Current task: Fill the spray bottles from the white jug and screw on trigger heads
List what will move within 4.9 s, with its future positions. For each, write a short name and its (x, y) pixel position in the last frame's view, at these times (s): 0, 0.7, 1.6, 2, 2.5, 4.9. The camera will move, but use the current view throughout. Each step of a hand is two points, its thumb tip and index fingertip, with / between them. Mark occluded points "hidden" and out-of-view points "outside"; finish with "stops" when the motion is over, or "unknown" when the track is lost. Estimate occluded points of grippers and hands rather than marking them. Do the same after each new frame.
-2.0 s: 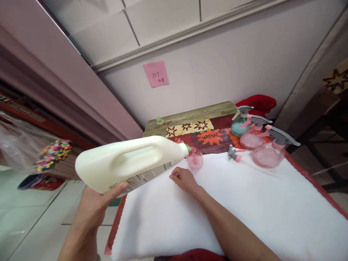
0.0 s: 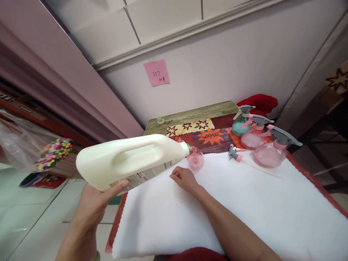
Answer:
right hand: (172, 176)/(174, 177) (172, 176)/(173, 178) (172, 176)/(173, 178) (172, 176)/(173, 177) (172, 176)/(173, 178) (181, 166)/(182, 157)

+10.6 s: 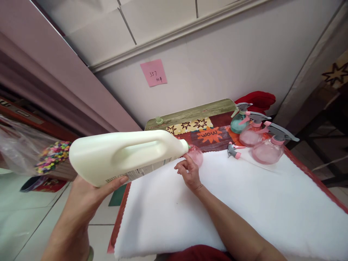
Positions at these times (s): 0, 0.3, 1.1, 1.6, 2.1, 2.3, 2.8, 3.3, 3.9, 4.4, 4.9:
white plastic jug with green spout: (123, 156) (125, 155) (126, 152) (126, 151) (125, 150) (125, 149) (124, 148) (124, 148) (125, 148) (124, 146) (124, 145)
left hand: (125, 177)/(114, 157) (126, 176)/(116, 157) (127, 172)/(116, 152) (128, 171)/(117, 149) stops
right hand: (178, 166)/(180, 154) (179, 166)/(180, 154) (178, 165)/(180, 155) (178, 165)/(180, 155) (176, 167)/(175, 165) (172, 170)/(179, 177) (171, 173)/(179, 178) stops

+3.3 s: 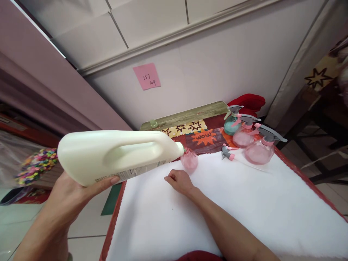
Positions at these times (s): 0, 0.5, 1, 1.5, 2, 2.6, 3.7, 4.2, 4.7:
white plastic jug with green spout: (114, 155) (115, 155) (115, 153) (114, 152) (115, 148) (117, 145) (118, 141) (119, 137) (121, 133)
right hand: (166, 178)/(170, 182) (167, 179)/(170, 183) (167, 178)/(170, 182) (167, 178)/(171, 182) (167, 178)/(171, 182) (172, 168)/(172, 171) (176, 166)/(177, 157) stops

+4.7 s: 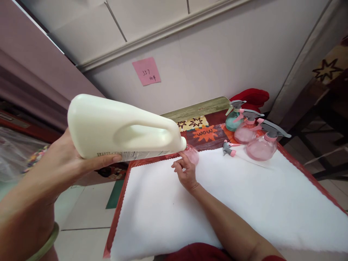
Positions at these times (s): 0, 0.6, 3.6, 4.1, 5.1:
white plastic jug with green spout: (120, 129) (122, 124) (115, 158) (157, 172) (151, 180)
left hand: (119, 156)/(110, 134) (122, 151)/(116, 132) (114, 179)/(91, 156) (147, 207)/(140, 184) (120, 189)/(118, 172)
right hand: (176, 164)/(177, 152) (175, 164)/(177, 151) (162, 177)/(164, 158) (163, 181)/(169, 158) (169, 186)/(178, 156)

